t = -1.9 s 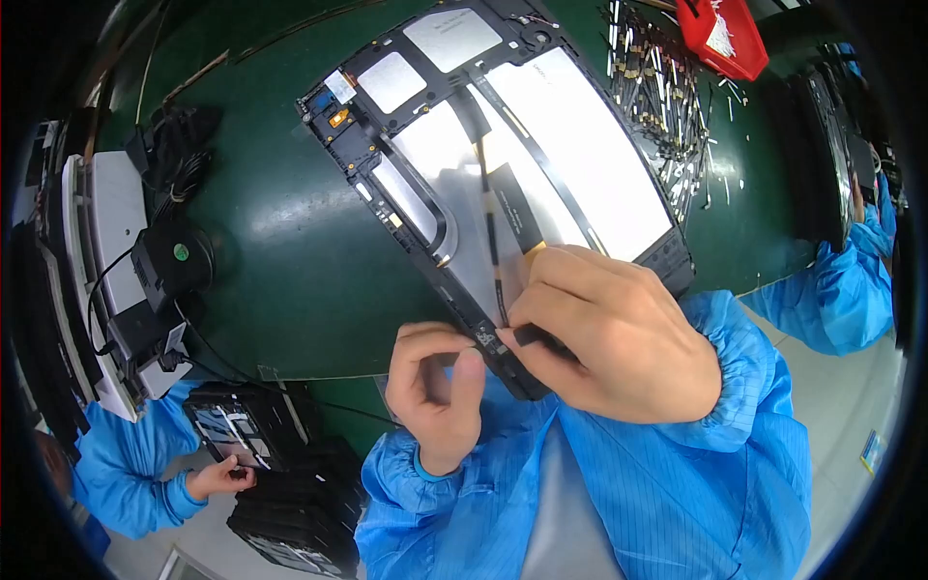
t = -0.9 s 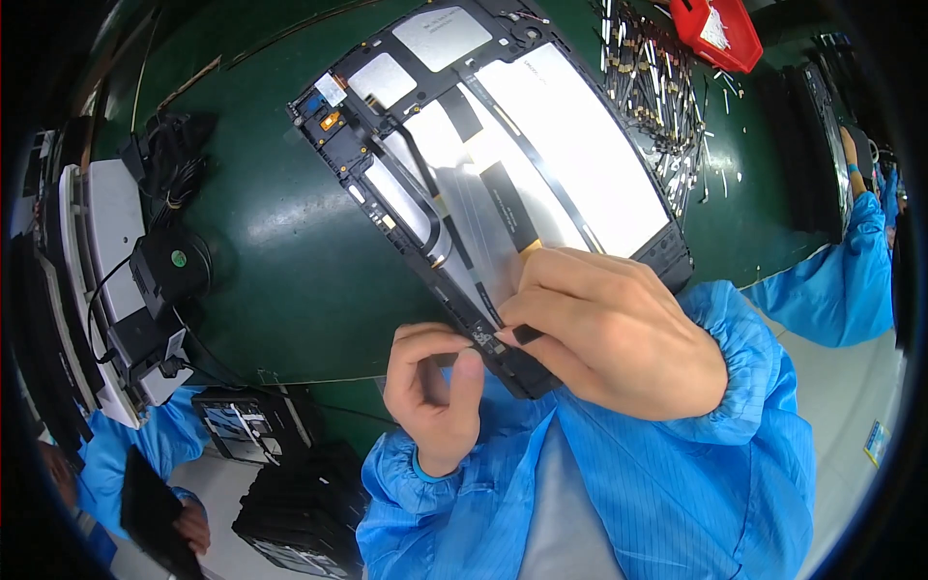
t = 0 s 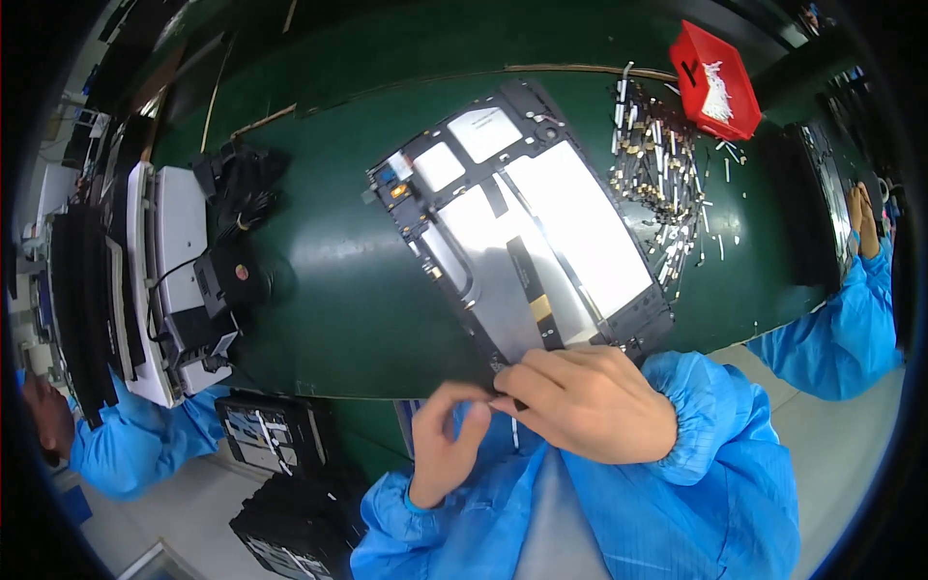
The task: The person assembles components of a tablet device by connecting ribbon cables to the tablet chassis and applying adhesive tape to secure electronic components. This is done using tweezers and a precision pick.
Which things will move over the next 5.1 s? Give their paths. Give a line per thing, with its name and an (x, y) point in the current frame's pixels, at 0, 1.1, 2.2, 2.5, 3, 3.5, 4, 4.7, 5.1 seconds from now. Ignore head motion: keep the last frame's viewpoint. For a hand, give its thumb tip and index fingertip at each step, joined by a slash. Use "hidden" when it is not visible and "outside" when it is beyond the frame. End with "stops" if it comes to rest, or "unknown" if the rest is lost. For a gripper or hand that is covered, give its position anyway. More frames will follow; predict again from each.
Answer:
thin black ribbon cable: (513, 428) hidden (425, 366) (426, 361) (527, 298) (519, 326) (511, 334) (499, 316) (468, 313)
flat black precision pick: (519, 405) (406, 510) (590, 365) (590, 360) hidden hidden hidden hidden hidden
left hand: (493, 408)/(484, 395) (383, 515)/(370, 498) (498, 338)/(494, 323) (500, 336)/(496, 320) (523, 283)/(532, 270) (514, 307)/(520, 303) (509, 323)/(508, 302) (492, 387)/(484, 287) (432, 366)/(409, 279)
right hand: (524, 402)/(524, 387) (410, 512)/(378, 504) (559, 392)/(547, 361) (563, 388)/(544, 357) (563, 396)/(541, 368) (558, 420)/(538, 397) (549, 419)/(533, 401) (539, 453)/(532, 392) (526, 456)/(515, 382)

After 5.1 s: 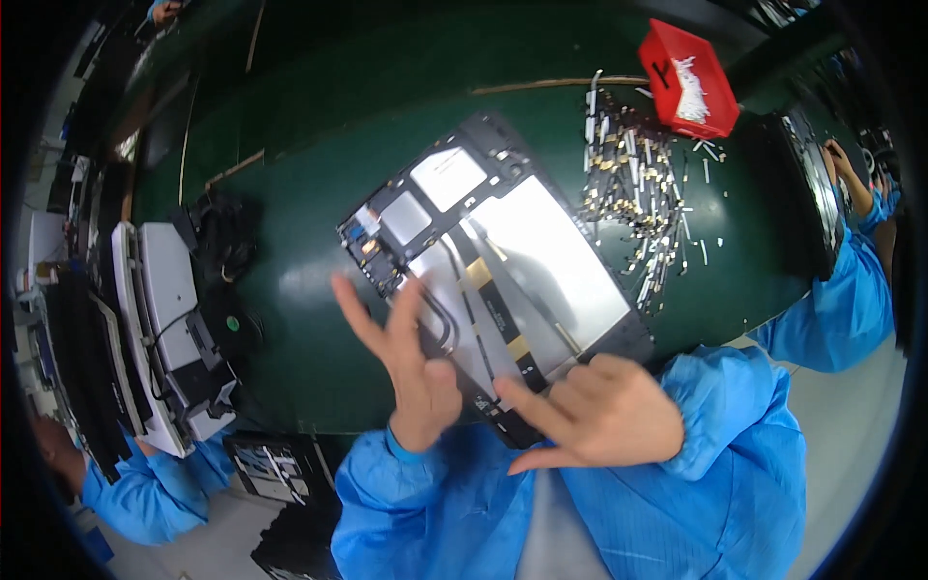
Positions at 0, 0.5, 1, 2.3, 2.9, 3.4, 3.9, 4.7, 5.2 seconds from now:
black tablet chassis with silver panels: (493, 275) (484, 318) (541, 97) (668, 111) (668, 111) hidden hidden hidden hidden
thin black ribbon cable: (468, 312) (455, 354) (522, 94) hidden hidden hidden hidden hidden hidden
thin black ribbon cable: hidden hidden hidden (727, 319) (695, 413) (666, 405) (674, 409) (634, 397) (615, 399)
flat black precision pick: hidden hidden hidden hidden (724, 468) (688, 468) (657, 452) (620, 449) (608, 463)
left hand: (433, 364)/(410, 277) (442, 488)/(405, 396) (432, 406)/(402, 348) (575, 461)/(566, 439) (672, 476)/(680, 446) (578, 491)/(597, 451) (580, 520)/(565, 470) (567, 463)/(555, 452) (561, 461)/(549, 450)
right hand: (526, 455)/(516, 381) (612, 355)/(600, 298) (581, 89)/(582, 87) (732, 324)/(738, 332) (687, 485)/(691, 476) (643, 488)/(640, 481) (626, 459)/(636, 452) (611, 455)/(614, 444) (601, 468)/(603, 457)

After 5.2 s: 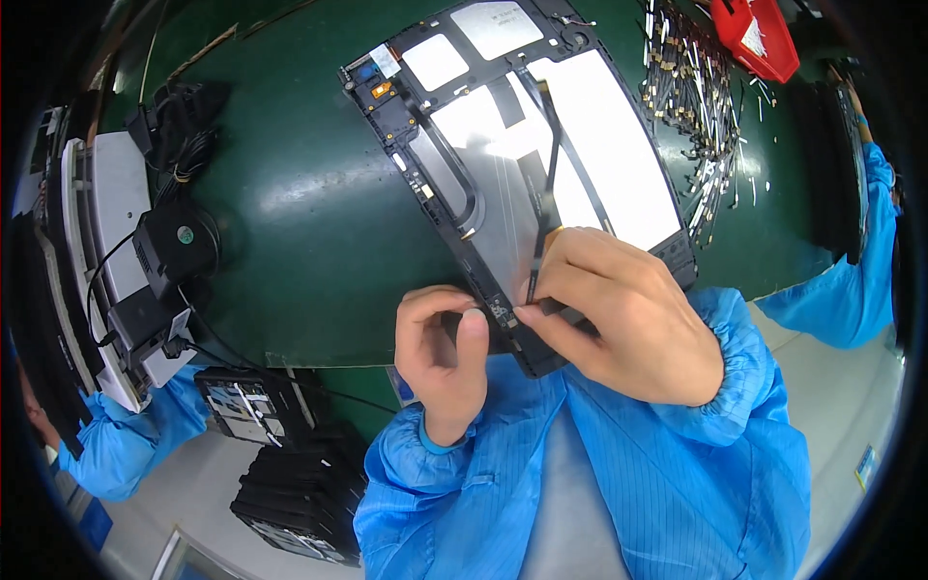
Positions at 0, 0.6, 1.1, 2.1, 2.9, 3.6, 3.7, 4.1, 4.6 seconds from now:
thin black ribbon cable: (548, 196) (492, 200) (467, 415) (477, 416) (452, 290) (459, 291) (458, 291) (472, 285) (516, 244)
flat black precision pick: (557, 309) (538, 305) (523, 347) hidden hidden hidden hidden hidden hidden
left hand: (482, 314)/(459, 297) (504, 317)/(483, 309) (494, 325)/(467, 303) (517, 333)/(496, 322) (498, 260)/(490, 249) (504, 266)/(495, 251) (504, 266)/(498, 252) (499, 261)/(498, 250) (504, 218)/(505, 207)
right hand: (547, 318)/(547, 297) (538, 313)/(541, 296) (513, 367)/(506, 344) (817, 69)/(807, 50) (576, 331)/(554, 300) (571, 333)/(545, 297) (571, 332)/(543, 299) (567, 333)/(542, 302) (566, 340)/(541, 311)

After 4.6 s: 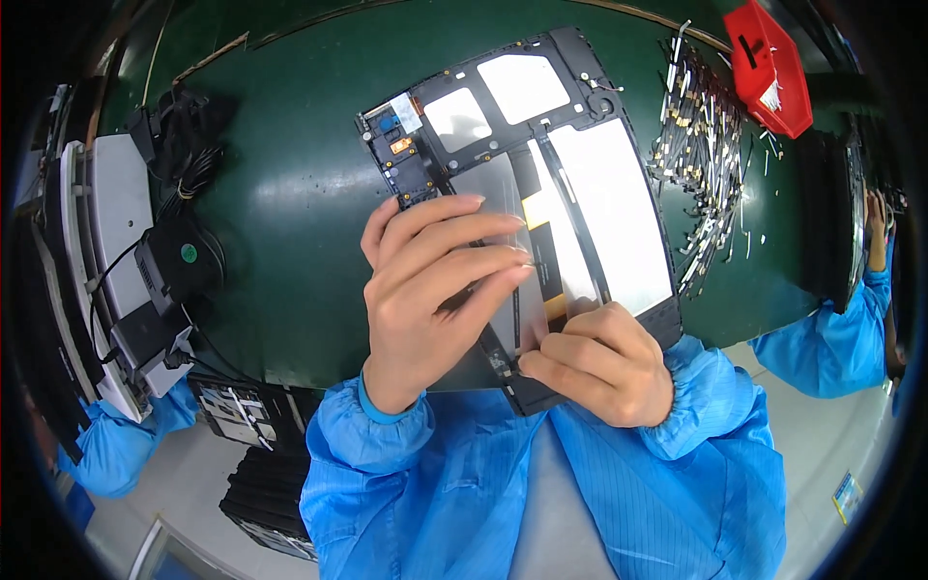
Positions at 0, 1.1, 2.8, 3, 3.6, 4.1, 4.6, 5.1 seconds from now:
black tablet chassis with silver panels: (525, 215) (525, 215) (526, 218) (580, 78) outside outside outside hidden
thin black ribbon cable: (516, 290) (516, 289) (490, 255) (546, 104) outside hidden hidden hidden
thin black ribbon cable: hidden hidden hidden hidden hidden (694, 155) (714, 233) (564, 309)
left hand: (509, 270)/(511, 261) (507, 268)/(510, 260) (495, 369)/(434, 278) (373, 381)/(328, 137) (350, 128)/(334, 65) (298, 154)/(320, 81) (541, 366)/(544, 319) (555, 397)/(556, 378)
right hand: (555, 381)/(535, 357) (548, 372)/(537, 355) (640, 289)/(655, 213) (741, 163)/(727, 86) outside (702, 173)/(712, 172) (724, 267)/(716, 271) (571, 426)/(564, 408)

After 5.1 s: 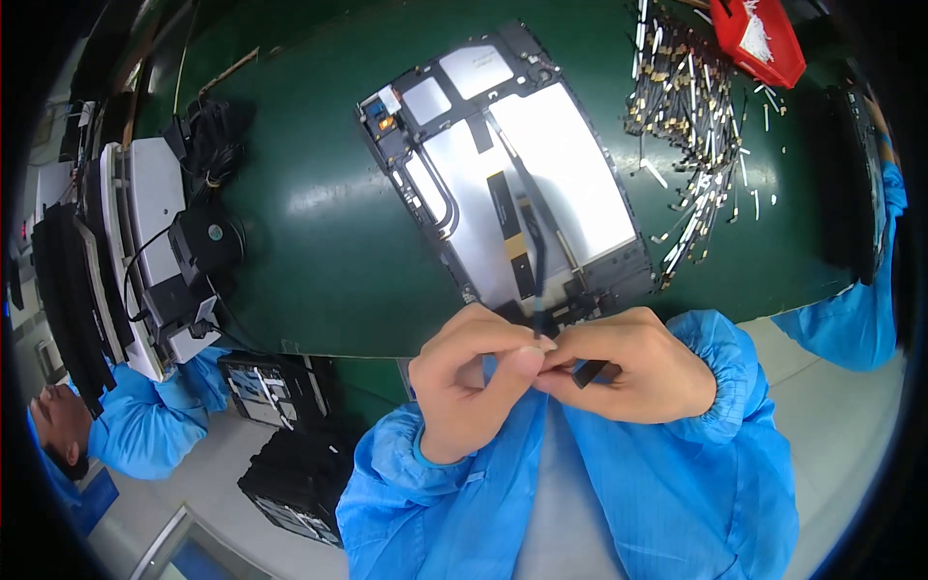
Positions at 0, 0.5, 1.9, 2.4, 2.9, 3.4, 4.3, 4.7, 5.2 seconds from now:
thin black ribbon cable: (538, 261) (493, 225) (460, 205) (445, 368) (479, 370) (440, 319) (436, 284) (438, 284) (498, 235)
flat black precision pick: (587, 373) (507, 303) (494, 295) (492, 307) (538, 329) (544, 317) (552, 299) (552, 299) hidden
left hand: (531, 352)/(530, 331) (484, 375)/(468, 307) (475, 300)/(453, 278) (457, 318)/(445, 296) (484, 338)/(481, 314) (470, 290)/(465, 282) (475, 269)/(472, 251) (475, 267)/(473, 252) (485, 226)/(485, 210)
right hand: (552, 387)/(545, 367) (513, 306)/(511, 293) (509, 305)/(511, 293) (486, 319)/(490, 300) (526, 332)/(497, 307) (780, 22)/(780, 19) (537, 326)/(514, 295) stops

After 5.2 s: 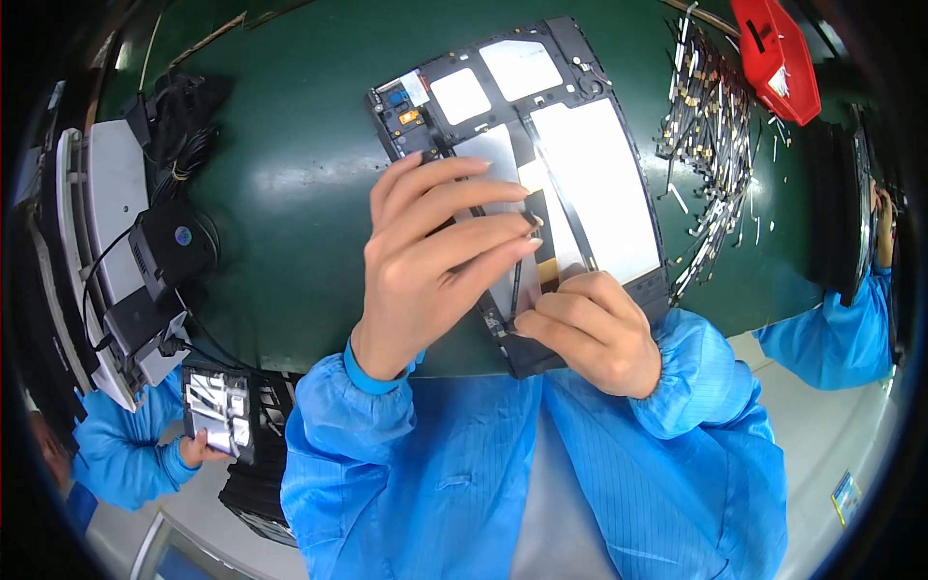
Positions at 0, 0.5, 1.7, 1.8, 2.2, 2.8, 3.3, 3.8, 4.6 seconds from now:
black tablet chassis with silver panels: (525, 191) (525, 191) (525, 191) (525, 191) (517, 189) outside outside stops
thin black ribbon cable: (522, 254) (513, 250) (500, 227) (498, 222) (510, 30) outside hidden hidden hidden
left hand: (510, 244)/(515, 228) (507, 232)/(510, 223) (496, 258)/(493, 185) (495, 249)/(497, 177) (471, 299)/(359, 226) (435, 41)/outside (455, 53)/(441, 26) (529, 110)/(523, 72) (792, 375)/(806, 343)
right hand: (551, 346)/(531, 317) (554, 350)/(533, 319) (521, 401)/(518, 317) (522, 395)/(517, 310) (607, 251)/(638, 196) unknown

